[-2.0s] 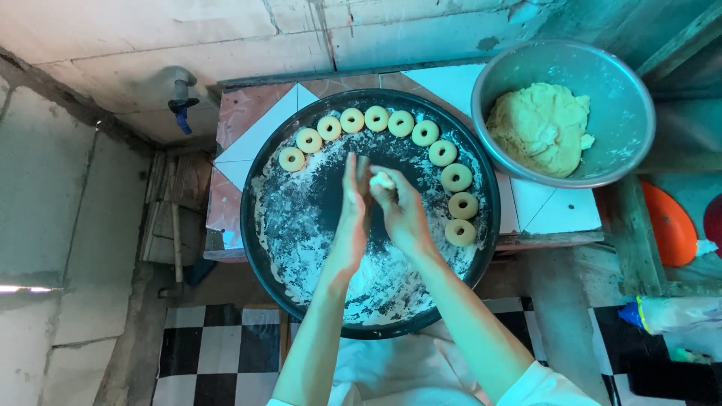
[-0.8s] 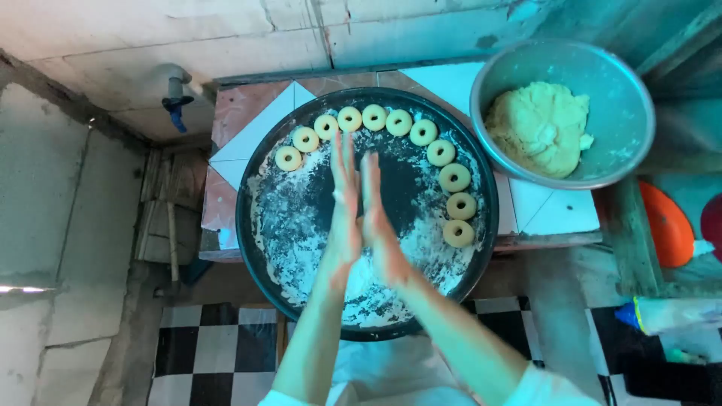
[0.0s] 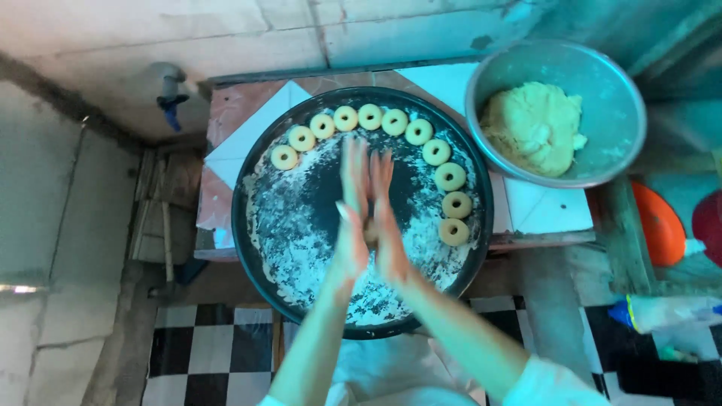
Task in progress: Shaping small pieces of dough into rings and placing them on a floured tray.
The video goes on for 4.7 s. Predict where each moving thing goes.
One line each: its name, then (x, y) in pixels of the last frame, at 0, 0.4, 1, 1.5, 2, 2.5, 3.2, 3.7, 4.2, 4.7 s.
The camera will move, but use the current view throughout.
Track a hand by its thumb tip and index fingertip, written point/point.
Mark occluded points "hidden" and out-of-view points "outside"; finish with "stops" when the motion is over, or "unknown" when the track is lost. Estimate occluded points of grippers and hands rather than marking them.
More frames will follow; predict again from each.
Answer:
small piece of dough: (370, 232) (388, 221) (370, 219) (365, 195) (378, 202) (366, 200) (372, 206) (361, 213) (360, 227) (398, 234)
left hand: (342, 207)/(347, 140) (388, 216)/(373, 151) (357, 180)/(373, 138) (361, 177)/(381, 196) (380, 188)/(389, 179) (387, 205)/(371, 176) (375, 202)/(380, 185) (334, 191)/(369, 199) (350, 192)/(358, 230) (379, 214)/(382, 176)
right hand: (368, 203)/(371, 158) (391, 189)/(396, 151) (385, 198)/(391, 168) (387, 183)/(375, 170) (387, 208)/(375, 209) (383, 222)/(395, 187) (387, 208)/(389, 187) (406, 205)/(399, 198) (397, 208)/(389, 204) (393, 194)/(398, 159)

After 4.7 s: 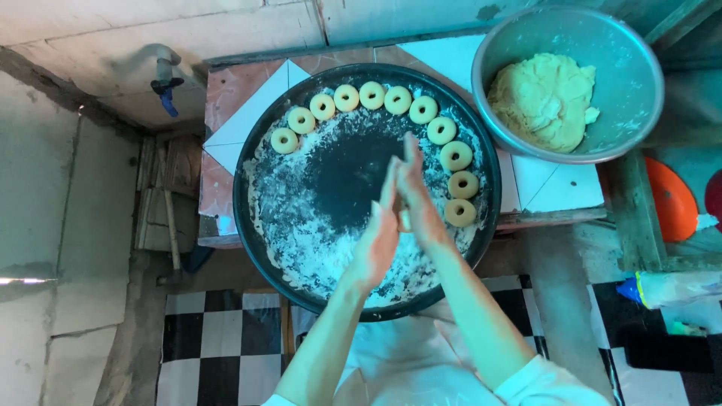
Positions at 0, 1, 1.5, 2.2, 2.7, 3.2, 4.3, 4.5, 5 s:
small piece of dough: (404, 219) (380, 182) (372, 170) (357, 171) (357, 189) (353, 170) (361, 165) (365, 182) (352, 165)
left hand: (384, 198)/(387, 160) (311, 194)/(327, 156) (289, 211)/(249, 191) (280, 207)/(245, 191) stops
right hand: (399, 178)/(403, 141) (375, 212)/(372, 191) (373, 182)/(370, 166) (362, 167)/(361, 157) (364, 196)/(365, 181) (352, 167)/(358, 165) (370, 179)/(369, 174) (371, 192)/(373, 173) (358, 160)/(355, 155)

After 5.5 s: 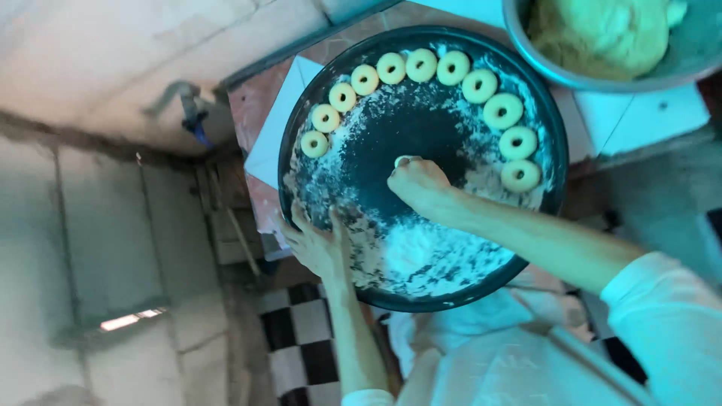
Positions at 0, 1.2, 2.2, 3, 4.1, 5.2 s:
small piece of dough: (403, 162) hidden hidden hidden (420, 182) (417, 180)
left hand: (336, 206)/(296, 199) (345, 206)/(313, 188) stops
right hand: (411, 177)/(407, 175) (416, 159)/(411, 153) (414, 179)/(409, 167) (415, 171)/(412, 160) (424, 189)/(425, 182) (417, 180)/(419, 156)

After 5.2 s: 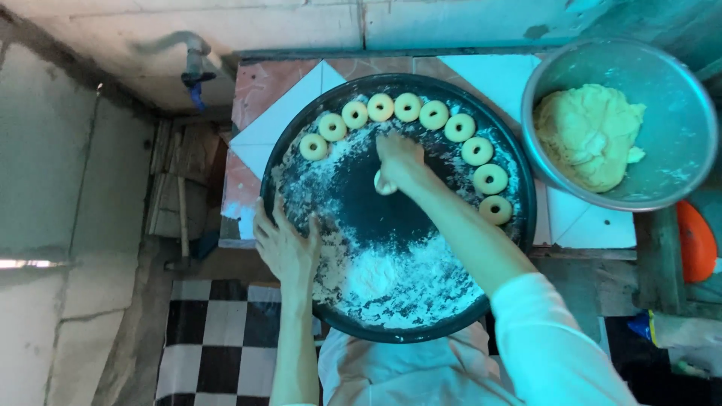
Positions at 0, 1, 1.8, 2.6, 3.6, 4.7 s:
small piece of dough: (384, 184) (382, 164) hidden (396, 194) (397, 203) (392, 176)
right hand: (383, 184)/(384, 159) (381, 171)/(394, 139) (406, 209)/(401, 193) (401, 211)/(400, 204) (401, 211)/(400, 162) (389, 168)/(395, 153)

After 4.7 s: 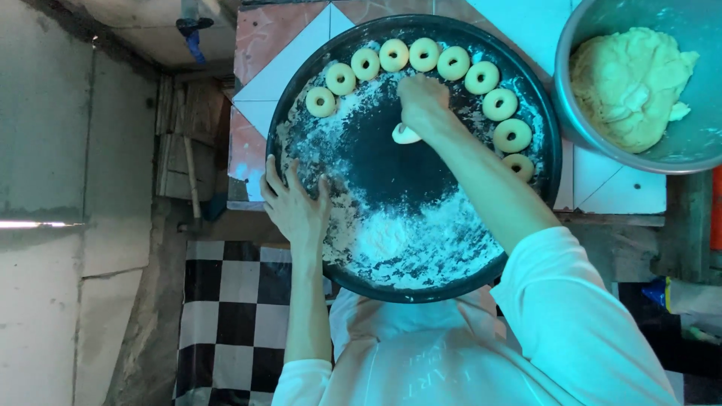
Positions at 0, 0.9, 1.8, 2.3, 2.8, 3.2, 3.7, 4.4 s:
small piece of dough: (405, 134) (409, 136) (400, 133) (401, 145) (402, 158) (403, 168) hidden hidden
right hand: (401, 125)/(408, 109) (415, 127)/(415, 105) (408, 116)/(406, 107) (410, 175)/(412, 158) (401, 136)/(397, 128) (409, 174)/(405, 149) (405, 156)/(402, 148) (407, 144)/(398, 133)

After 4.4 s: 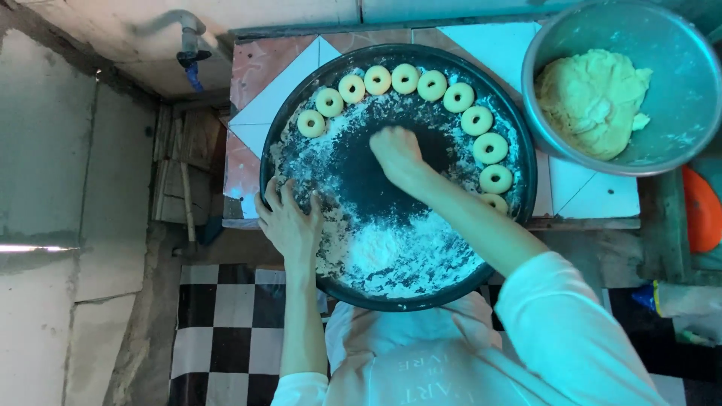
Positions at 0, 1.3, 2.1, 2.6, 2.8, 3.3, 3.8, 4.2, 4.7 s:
small piece of dough: hidden hidden (390, 173) (385, 158) (384, 156) (390, 160) (387, 165) (393, 161) (384, 149)
right hand: (394, 159)/(385, 149) (398, 180)/(395, 180) (392, 181)/(397, 182) (389, 145)/(387, 141) (387, 169)/(386, 162) (391, 155)/(390, 129) (397, 169)/(388, 158) (394, 168)/(404, 144) (391, 166)/(387, 152)

